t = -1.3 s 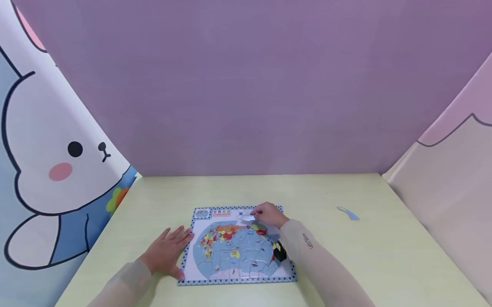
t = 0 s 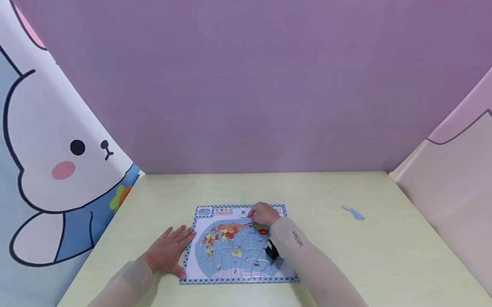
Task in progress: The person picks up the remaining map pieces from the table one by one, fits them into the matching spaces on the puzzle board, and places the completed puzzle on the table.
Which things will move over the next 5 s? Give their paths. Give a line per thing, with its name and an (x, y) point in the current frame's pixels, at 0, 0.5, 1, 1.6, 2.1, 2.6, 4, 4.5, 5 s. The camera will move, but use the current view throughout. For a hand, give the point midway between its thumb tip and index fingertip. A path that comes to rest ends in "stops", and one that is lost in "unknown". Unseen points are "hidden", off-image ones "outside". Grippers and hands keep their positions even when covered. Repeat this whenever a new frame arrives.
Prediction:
right hand: (247, 221) (248, 221) (247, 221) (247, 221) (244, 222) (245, 221) (293, 216) (314, 216) (334, 211)

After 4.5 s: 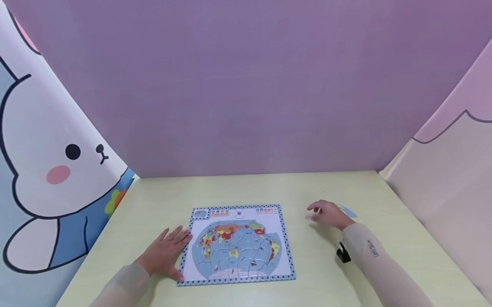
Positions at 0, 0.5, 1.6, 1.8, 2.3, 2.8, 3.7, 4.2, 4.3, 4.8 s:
curved light blue map puzzle piece: (348, 211) hidden (346, 209) (346, 209) (346, 210) (344, 210) (342, 214) (340, 216) (338, 217) (325, 219)
right hand: (308, 215) (327, 210) (343, 209) (346, 211) (348, 212) (347, 214) (346, 220) (344, 219) (343, 220) (329, 222)

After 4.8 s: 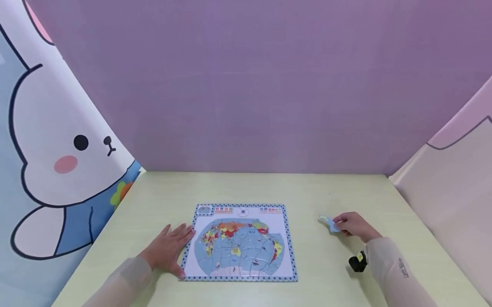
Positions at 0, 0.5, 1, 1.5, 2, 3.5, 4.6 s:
curved light blue map puzzle piece: (330, 223) (313, 221) (293, 220) (279, 219) (273, 219) (272, 225) (271, 226)
right hand: (334, 226) (317, 225) (296, 222) (281, 219) (276, 218) (272, 226) (271, 228)

